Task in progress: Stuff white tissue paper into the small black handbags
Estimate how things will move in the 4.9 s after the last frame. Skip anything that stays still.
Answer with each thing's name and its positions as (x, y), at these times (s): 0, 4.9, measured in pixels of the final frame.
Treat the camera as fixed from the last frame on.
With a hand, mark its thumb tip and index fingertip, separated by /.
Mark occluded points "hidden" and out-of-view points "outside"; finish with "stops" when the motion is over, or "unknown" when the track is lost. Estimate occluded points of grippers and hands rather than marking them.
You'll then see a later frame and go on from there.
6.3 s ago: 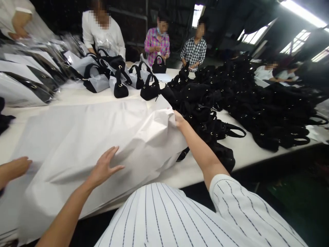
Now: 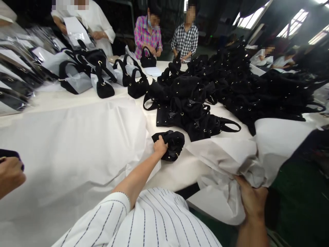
small black handbag: (170, 145) (138, 174)
white tissue paper sheet: (244, 165) (170, 150)
left hand: (167, 142)/(161, 137) (119, 168)/(124, 166)

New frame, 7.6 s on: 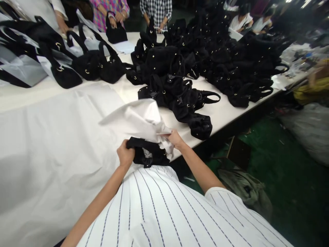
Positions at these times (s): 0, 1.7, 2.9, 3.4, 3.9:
small black handbag: (148, 152) (145, 152) (143, 151) (144, 145) (142, 148)
white tissue paper sheet: (143, 123) (150, 145) (159, 147) (151, 148) (144, 149)
left hand: (133, 146)/(134, 143) (144, 150)/(148, 147) (163, 145)/(163, 148) (167, 155)/(171, 157) (134, 145)/(135, 138)
right hand: (158, 141)/(160, 140) (146, 149)/(146, 149) (150, 140)/(149, 145) unknown

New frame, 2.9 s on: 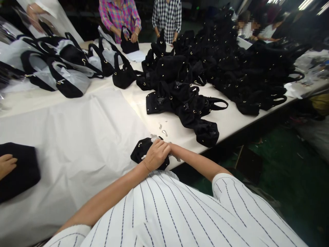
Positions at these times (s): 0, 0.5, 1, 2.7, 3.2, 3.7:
small black handbag: (148, 154) (150, 147) (147, 151) (140, 154) (140, 155) (136, 158)
white tissue paper sheet: (163, 151) (156, 152) (149, 152) hidden hidden (137, 157)
left hand: (169, 149)/(168, 152) (172, 159)/(175, 162) (140, 148)/(141, 140) (124, 159)/(125, 147) (123, 161)/(125, 152) (117, 173)/(120, 161)

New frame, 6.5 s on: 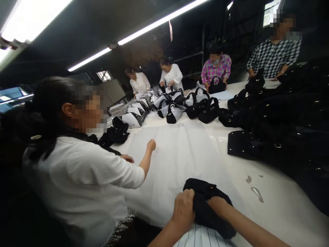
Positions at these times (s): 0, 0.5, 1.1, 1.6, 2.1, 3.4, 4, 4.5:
small black handbag: (208, 204) (207, 204) (235, 208) (270, 192) stops
white tissue paper sheet: (177, 161) (177, 161) (177, 161) (177, 161) (177, 161) (172, 162) (180, 159) (226, 149)
left hand: (188, 207)/(194, 200) (189, 208)/(195, 197) (215, 207)/(223, 195) (213, 193)/(214, 187) (162, 199)/(162, 197) (150, 162)/(144, 164) (186, 170)/(186, 171) (234, 202)/(227, 187)

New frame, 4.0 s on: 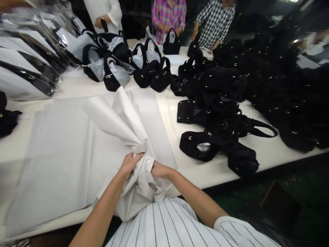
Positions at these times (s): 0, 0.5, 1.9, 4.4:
small black handbag: (200, 145) (200, 145) (200, 145) (174, 165)
white tissue paper sheet: (131, 154) (179, 131) (259, 231) (218, 216)
left hand: (142, 153)/(141, 152) (188, 173)/(182, 160) (226, 207)/(227, 211) (158, 166)/(160, 157)
right hand: (142, 170)/(139, 161) (197, 153)/(192, 150) (240, 210)/(216, 192) (169, 180)/(167, 174)

